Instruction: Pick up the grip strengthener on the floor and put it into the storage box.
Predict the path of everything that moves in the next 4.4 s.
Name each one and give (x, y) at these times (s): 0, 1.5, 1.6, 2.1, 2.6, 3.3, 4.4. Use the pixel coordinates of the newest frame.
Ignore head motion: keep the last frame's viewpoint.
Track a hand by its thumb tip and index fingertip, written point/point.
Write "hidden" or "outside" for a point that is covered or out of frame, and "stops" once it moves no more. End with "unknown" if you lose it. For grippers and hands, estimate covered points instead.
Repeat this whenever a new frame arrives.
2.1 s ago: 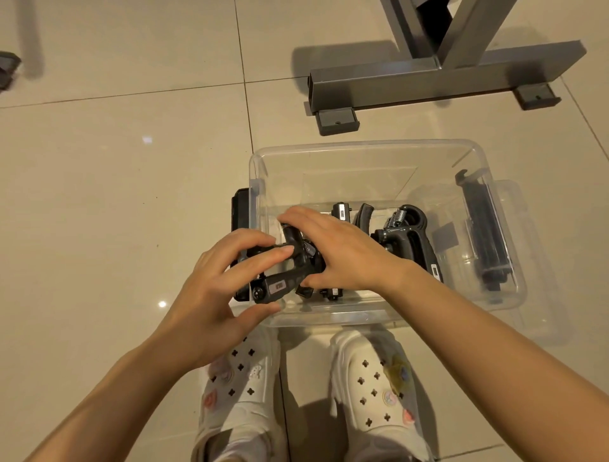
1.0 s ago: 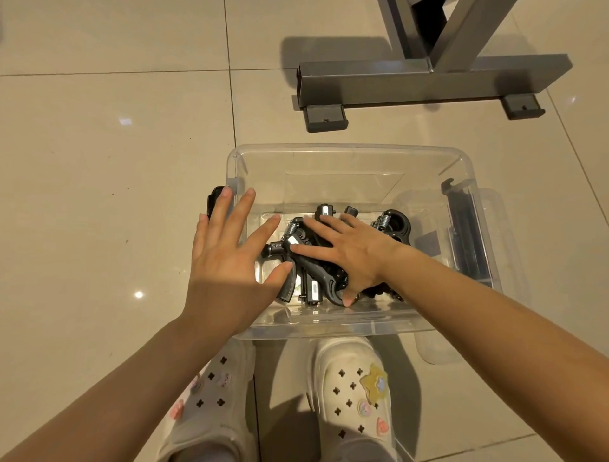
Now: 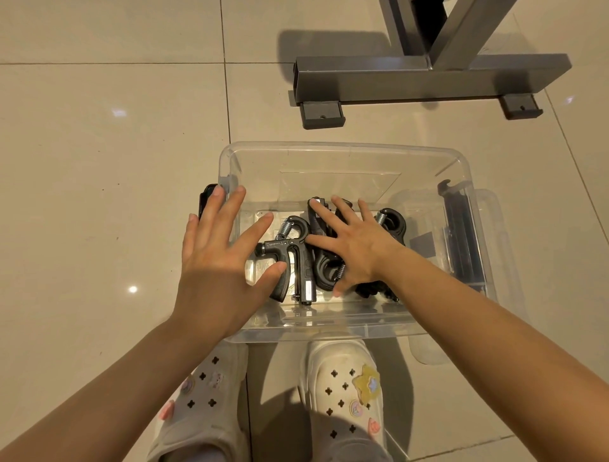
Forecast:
left hand: (282, 260)/(269, 216) (285, 263)/(270, 225) (284, 263)/(270, 225) (285, 262)/(271, 224) (285, 263)/(270, 224) (215, 310)/(212, 250) unknown
right hand: (330, 291)/(302, 231) (364, 268)/(365, 228) (363, 273)/(362, 225) (362, 278)/(358, 236) (349, 273)/(323, 220) (314, 296)/(274, 243) unknown

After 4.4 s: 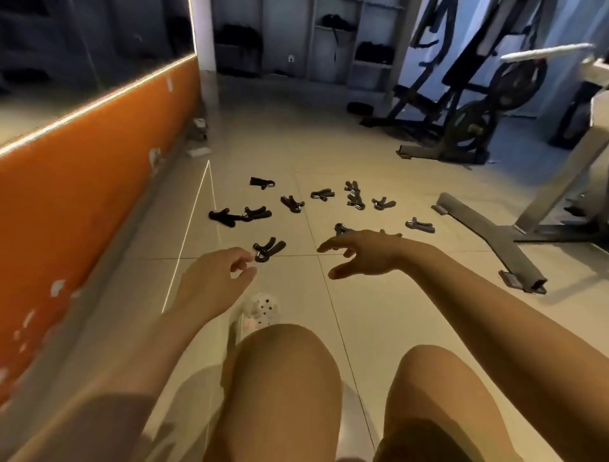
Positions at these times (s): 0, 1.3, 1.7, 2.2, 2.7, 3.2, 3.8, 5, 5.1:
black grip strengthener: (268, 250) (268, 250) (268, 250) (265, 245) (269, 242) (268, 249) (275, 223) (425, 246) (450, 270)
black grip strengthener: (225, 218) (225, 218) (225, 218) (225, 218) (226, 226) (226, 232) (241, 210) (403, 193) (418, 213)
left hand: (255, 265)/(254, 258) (223, 202)/(224, 199) (228, 214)/(229, 210) (228, 227)/(231, 217) (227, 238)/(233, 235) (223, 242)/(240, 236) (247, 211)/(248, 194) (403, 205)/(441, 184) (417, 228)/(463, 211)
right hand: (327, 272)/(316, 245) (259, 227)/(259, 212) (271, 242)/(269, 229) (270, 245)/(270, 236) (268, 243)/(283, 239) (273, 256)/(282, 244) (271, 228)/(277, 216) (407, 239)/(440, 223) (431, 259)/(472, 243)

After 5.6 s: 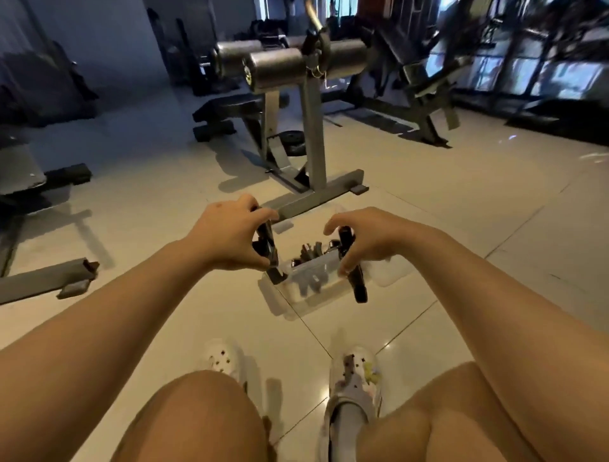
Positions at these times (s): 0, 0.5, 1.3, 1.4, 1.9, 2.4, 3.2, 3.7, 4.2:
black grip strengthener: (352, 264) (349, 237) (359, 195) (360, 199) (320, 224) (304, 253) (299, 269) (296, 264) (298, 272)
black grip strengthener: (267, 248) (272, 228) (295, 193) (288, 198) (280, 206) (268, 211) (265, 219) stops
left hand: (276, 259)/(279, 211) (283, 240)/(287, 201) (297, 205)/(306, 180) (292, 209)/(300, 186) (283, 216)/(290, 201) (274, 226)/(269, 206) (270, 236)/(263, 220) stops
right hand: (337, 268)/(322, 229) (347, 245)/(338, 215) (358, 201)/(348, 177) (359, 202)/(349, 180) (324, 227)/(310, 206) (316, 253)/(295, 239) (294, 262)/(303, 248) (291, 265)/(288, 250) (294, 270)/(289, 261)

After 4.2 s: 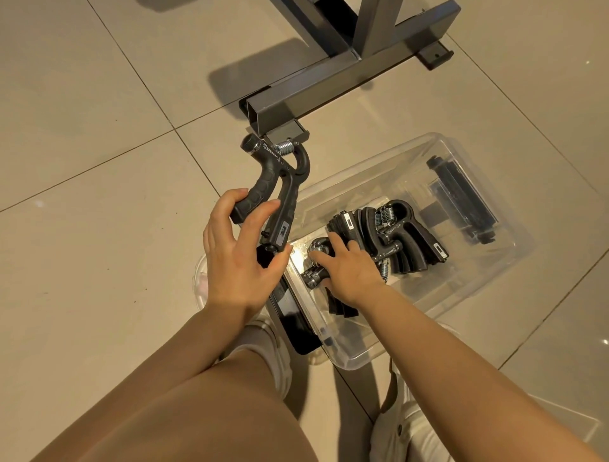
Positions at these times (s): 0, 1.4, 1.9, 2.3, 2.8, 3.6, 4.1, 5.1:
black grip strengthener: (275, 187) (389, 238) (356, 258) (354, 240) (356, 237) (366, 245) (366, 245) hidden
left hand: (287, 243)/(274, 200) (391, 293)/(419, 203) (345, 232)/(331, 190) (332, 224)/(327, 197) (329, 225)/(327, 196) (327, 226)/(326, 197) (328, 227)/(326, 197) outside
right hand: (324, 275)/(312, 248) (397, 258)/(394, 187) (383, 260)/(357, 216) (337, 235)/(375, 210) (354, 255)/(364, 214) (415, 248)/(388, 214) (412, 253)/(388, 212) outside/(136, 430)

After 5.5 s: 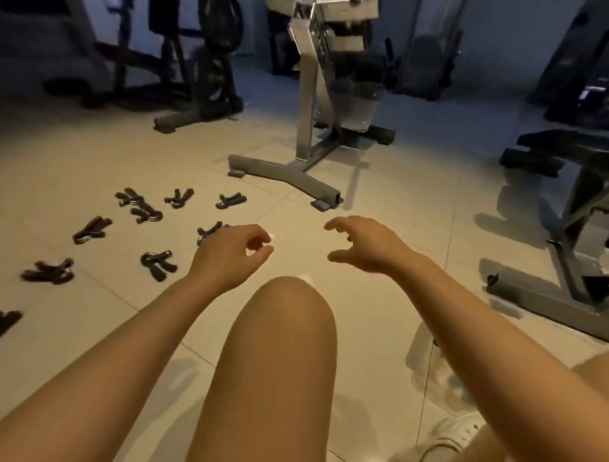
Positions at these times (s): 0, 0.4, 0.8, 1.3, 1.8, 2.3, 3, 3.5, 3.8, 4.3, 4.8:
black grip strengthener: (209, 232) (209, 232) (209, 232) (209, 232) (209, 232) (210, 236) (201, 259) (205, 259) (203, 244) (197, 222) (239, 189)
black grip strengthener: (158, 264) (158, 264) (158, 264) (158, 264) (158, 264) (153, 263) (157, 268) (159, 263) (162, 250) (155, 229) (197, 192)
left hand: (271, 244)/(270, 238) (127, 288)/(126, 281) (82, 302)/(84, 297) (95, 252)/(94, 244) (153, 253)/(153, 246) (174, 272)/(168, 262) (164, 275)/(175, 264) (174, 264)/(177, 250) (172, 248)/(161, 230) (168, 230)/(150, 202) (215, 194)/(197, 154)
right hand: (324, 255)/(322, 224) (226, 277)/(221, 250) (169, 281)/(155, 252) (165, 246)/(158, 226) (205, 239)/(206, 225) (215, 238)/(212, 232) (207, 255)/(200, 250) (217, 250)/(206, 246) (206, 242)/(197, 235) (196, 226)/(185, 206) (230, 199)/(218, 163)

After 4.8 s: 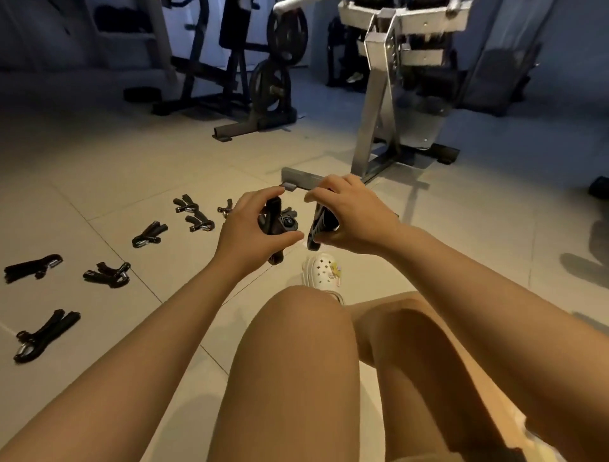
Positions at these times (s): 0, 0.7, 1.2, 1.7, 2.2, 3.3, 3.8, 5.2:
black grip strengthener: (321, 225) outside outside outside outside outside stops
black grip strengthener: (276, 225) (518, 275) outside outside outside (607, 455) stops
left hand: (301, 234)/(285, 187) (565, 296)/(579, 241) outside outside outside outside outside outside
right hand: (315, 240)/(305, 197) (599, 314)/(595, 268) outside outside outside outside outside outside

